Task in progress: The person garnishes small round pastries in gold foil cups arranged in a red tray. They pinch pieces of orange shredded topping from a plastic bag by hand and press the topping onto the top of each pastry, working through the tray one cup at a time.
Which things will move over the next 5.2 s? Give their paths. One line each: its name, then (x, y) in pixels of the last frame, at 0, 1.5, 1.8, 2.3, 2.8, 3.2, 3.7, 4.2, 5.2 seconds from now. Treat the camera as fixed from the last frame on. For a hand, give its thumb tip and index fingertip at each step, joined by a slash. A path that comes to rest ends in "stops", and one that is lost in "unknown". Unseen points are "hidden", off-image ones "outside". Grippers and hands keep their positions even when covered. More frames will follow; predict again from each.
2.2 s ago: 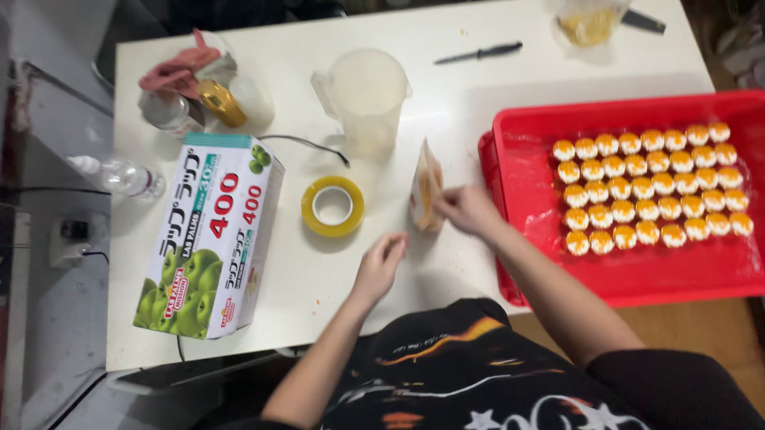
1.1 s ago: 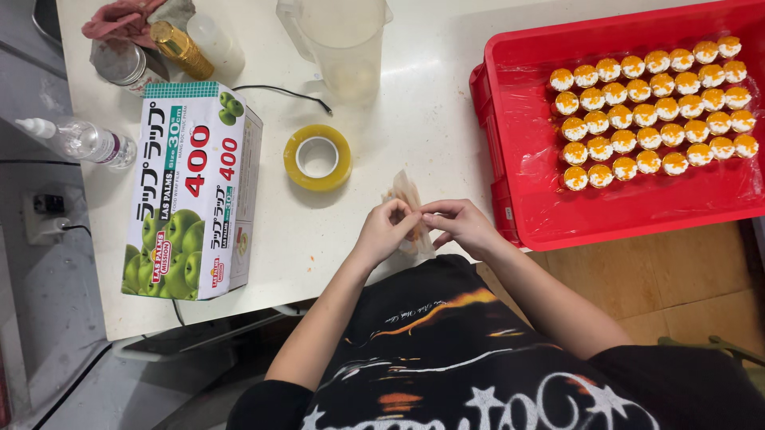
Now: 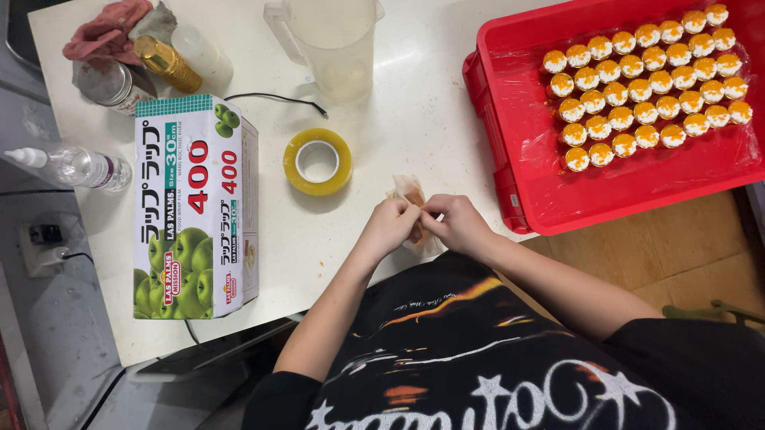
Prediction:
clear plastic bag of orange topping: (414, 215) (417, 204) (421, 199) (413, 203) (414, 205) (415, 202) (416, 204) (407, 205) (418, 196)
left hand: (415, 208)/(418, 226) (430, 253)/(392, 167) (438, 225)/(398, 170) (438, 222)/(390, 175) (431, 238)/(395, 172) (430, 238)/(396, 173) (431, 238)/(396, 175) (423, 241)/(386, 179) (430, 238)/(389, 174)
right hand: (422, 217)/(419, 218) (427, 197)/(431, 185) (446, 182)/(448, 173) (435, 214)/(436, 210) (425, 199)/(428, 196) (425, 207)/(420, 193) (429, 211)/(421, 193) (420, 212)/(417, 209) (449, 204)/(442, 188)

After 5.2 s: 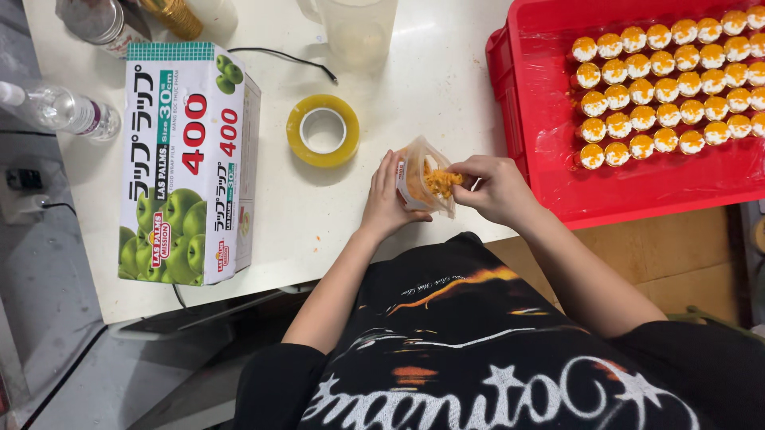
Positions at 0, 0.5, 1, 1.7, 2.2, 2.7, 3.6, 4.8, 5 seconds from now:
clump of orange shredded topping: (441, 182) (453, 178) (567, 178) (518, 198) (521, 200) (518, 199) (511, 196) stops
pinch of orange shredded topping: hidden hidden hidden hidden hidden (555, 189) (558, 183) (553, 172) (550, 174)
left hand: (429, 222)/(395, 152) (423, 232)/(383, 158) (409, 238)/(383, 206) (516, 227)/(514, 208) (497, 205)/(493, 209) (535, 195)/(532, 181) (539, 186)/(540, 188) (538, 179)/(534, 177) (531, 179)/(528, 179)
right hand: (455, 189)/(450, 172) (465, 182)/(455, 171) (565, 188)/(571, 175) (524, 202)/(521, 198) (520, 206)/(518, 203) (549, 191)/(547, 191) (555, 183)/(549, 181) (546, 178)/(542, 176) (547, 176)/(544, 174)

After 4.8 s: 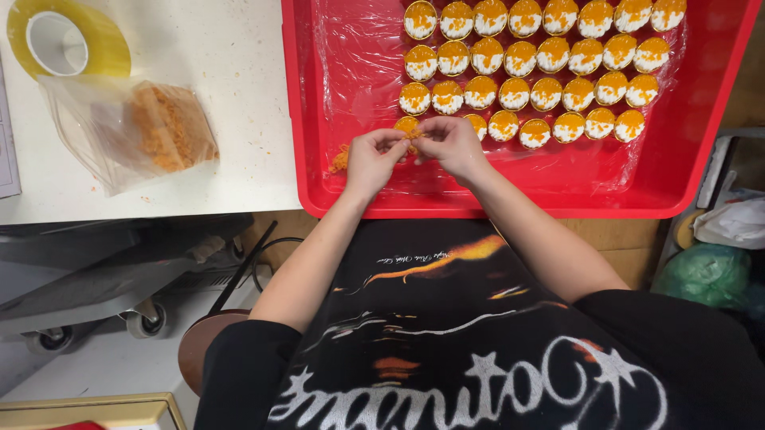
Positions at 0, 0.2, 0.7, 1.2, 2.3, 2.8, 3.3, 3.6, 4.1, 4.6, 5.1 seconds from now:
clump of orange shredded topping: (341, 160) (341, 160) (341, 160) (341, 160) (341, 160) (341, 160) (341, 160) (363, 162) (371, 166) (375, 168) (378, 168)
left hand: (407, 140)/(407, 136) (402, 139)/(402, 137) (407, 136)/(406, 126) (406, 139)/(399, 136) (410, 146)/(415, 133) (437, 147)/(440, 142) (405, 185)/(401, 181) (357, 161)/(354, 145) (376, 177)/(375, 160) (359, 157)/(366, 144) (379, 171)/(378, 164)
right hand: (416, 140)/(416, 136) (420, 138)/(420, 134) (418, 130)/(418, 130) (420, 132)/(423, 128) (435, 127)/(434, 120) (451, 140)/(448, 139) (416, 181)/(413, 183) (403, 175)/(406, 177) (388, 168)/(389, 164) (391, 173)/(393, 168) (389, 171)/(392, 170)

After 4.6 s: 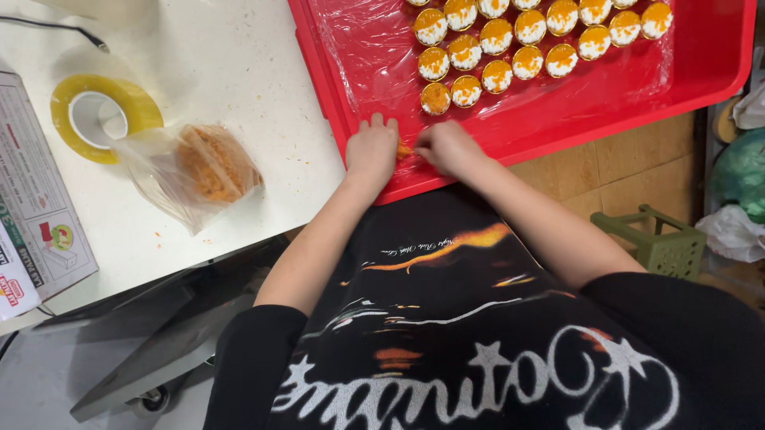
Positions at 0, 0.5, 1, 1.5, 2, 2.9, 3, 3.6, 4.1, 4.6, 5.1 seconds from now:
clump of orange shredded topping: (403, 150) (408, 149) (408, 145) (407, 140) (406, 134) stops
left hand: (383, 147)/(386, 132) (407, 154)/(403, 147) (420, 143)/(421, 120) (418, 136)/(414, 115) (450, 107)/(446, 95) (448, 105)/(438, 109) (445, 106)/(437, 107) (442, 106)/(439, 101) (444, 109)/(441, 103) (441, 110)/(438, 104) (448, 108)/(446, 105)
right hand: (418, 153)/(418, 148) (416, 151)/(418, 149) (443, 143)/(444, 139) (445, 146)/(444, 141) (459, 97)/(453, 95) (454, 92)/(454, 92) (453, 92)/(452, 92) (461, 96)/(451, 83) (470, 92)/(469, 83) (460, 103)/(462, 97) (465, 93)/(468, 90)

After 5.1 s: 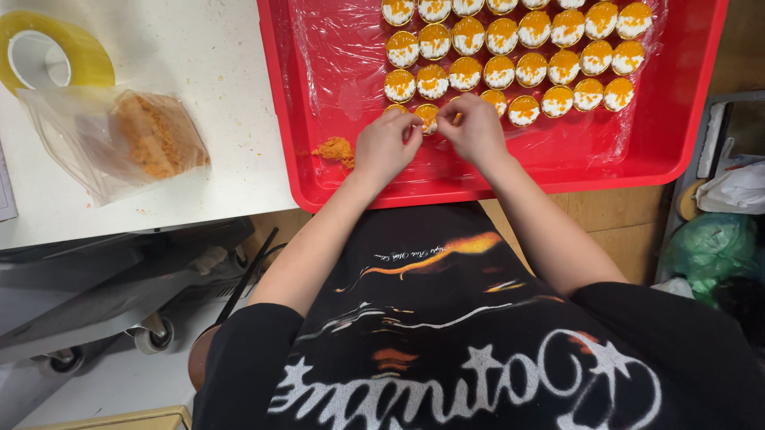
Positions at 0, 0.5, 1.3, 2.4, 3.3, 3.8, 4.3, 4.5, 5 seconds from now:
clump of orange shredded topping: (335, 149) (335, 149) (335, 149) (335, 149) (335, 149) (335, 149) (369, 159) (375, 150) (354, 150)
left hand: (418, 131)/(418, 127) (434, 124)/(432, 121) (425, 125)/(419, 126) (410, 120)/(405, 123) (414, 124)/(414, 120) (347, 126)/(346, 115) (367, 151)/(366, 148) (380, 144)/(378, 143) (386, 133)/(383, 127)
right hand: (440, 120)/(443, 118) (444, 116)/(442, 122) (444, 124)/(444, 127) (444, 127)/(445, 132) (435, 115)/(437, 113) (409, 164)/(423, 160) (400, 164)/(406, 160) (389, 144)/(393, 141) (385, 124)/(386, 126)

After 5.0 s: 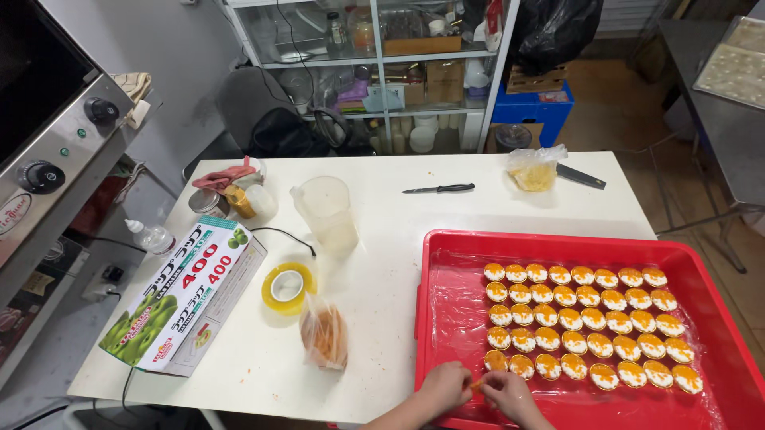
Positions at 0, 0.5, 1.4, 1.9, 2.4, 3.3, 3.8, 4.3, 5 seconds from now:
clump of orange shredded topping: (458, 383) (441, 379) stops
pinch of orange shredded topping: (476, 385) (487, 378) (492, 389) (491, 376) (499, 405) (513, 399) (501, 406) (490, 400) (493, 405)
left hand: (473, 388)/(470, 383) (493, 378)/(493, 370) (494, 387)/(494, 387) (493, 365)/(495, 369) (496, 402)/(503, 405) (510, 396)/(511, 399) (499, 399)/(499, 406) (490, 391)/(490, 396) (494, 398)/(493, 407)
right hand: (472, 381)/(472, 384) (482, 373)/(477, 372) (496, 384)/(490, 387) (491, 361)/(485, 361) (504, 397)/(498, 397) (523, 395)/(519, 393) (522, 392)/(520, 394) (515, 384)/(515, 381) (525, 395)/(514, 384)

